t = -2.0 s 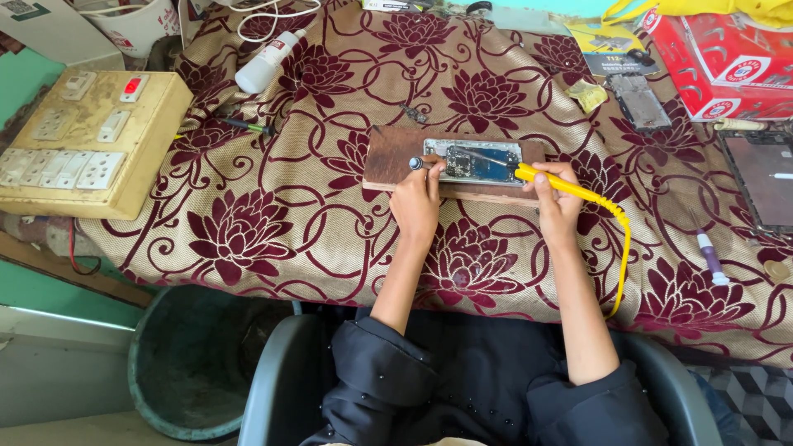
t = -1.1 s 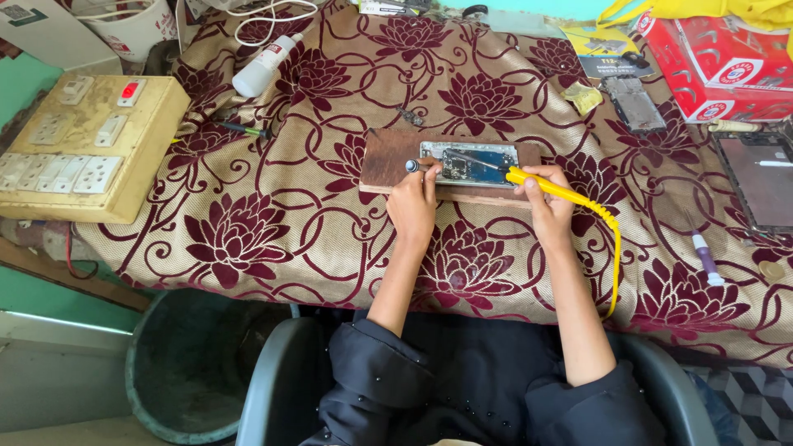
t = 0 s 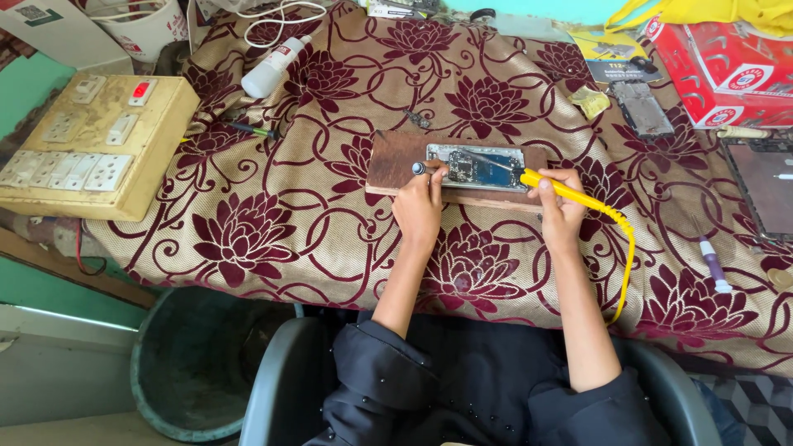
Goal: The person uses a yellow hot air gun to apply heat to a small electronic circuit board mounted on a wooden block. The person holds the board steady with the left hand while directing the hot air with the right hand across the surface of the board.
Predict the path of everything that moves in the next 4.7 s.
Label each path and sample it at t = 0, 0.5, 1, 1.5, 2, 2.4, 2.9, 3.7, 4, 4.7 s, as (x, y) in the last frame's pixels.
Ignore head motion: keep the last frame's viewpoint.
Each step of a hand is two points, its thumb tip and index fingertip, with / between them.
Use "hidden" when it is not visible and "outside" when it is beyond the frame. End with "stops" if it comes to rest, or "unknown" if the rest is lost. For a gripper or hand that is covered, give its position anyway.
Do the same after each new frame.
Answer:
yellow soldering iron: (550, 186) (546, 185) (558, 185) (564, 189) (565, 188) (565, 189) (565, 187) (566, 189) stops
left hand: (442, 170)/(435, 184) (442, 171)/(433, 192) (442, 172)/(435, 187) (443, 171)/(433, 194) (443, 171)/(433, 192) (442, 171)/(439, 171) (443, 172)/(439, 176) (443, 170)/(439, 168) (442, 171)/(433, 194) (439, 170)/(437, 176)
right hand: (542, 180)/(541, 174) (536, 182)/(536, 174) (554, 178)/(552, 174) (562, 179)/(559, 180) (564, 179)/(561, 179) (562, 180)/(560, 180) (563, 179)/(561, 177) (566, 180)/(563, 180) stops

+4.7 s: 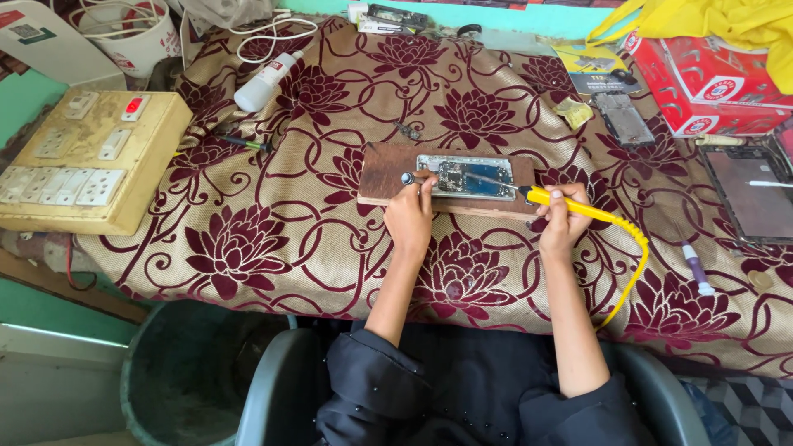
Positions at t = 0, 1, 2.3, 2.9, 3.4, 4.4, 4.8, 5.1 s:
left hand: (430, 180)/(429, 185) (437, 184)/(431, 205) (436, 184)/(431, 203) (436, 185)/(435, 189) (436, 184)/(430, 201) (435, 184)/(432, 192) stops

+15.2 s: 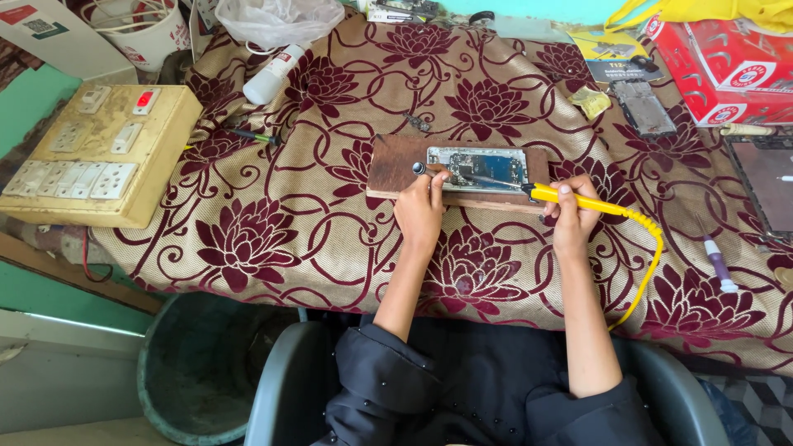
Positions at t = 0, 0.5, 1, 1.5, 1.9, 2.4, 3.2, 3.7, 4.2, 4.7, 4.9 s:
right hand: (563, 184)/(558, 191) (564, 183)/(559, 189) (562, 184)/(556, 191) (562, 184)/(556, 189) (558, 185)/(552, 192) (561, 183)/(553, 188) (551, 186)/(544, 188) (546, 187)/(541, 188) stops

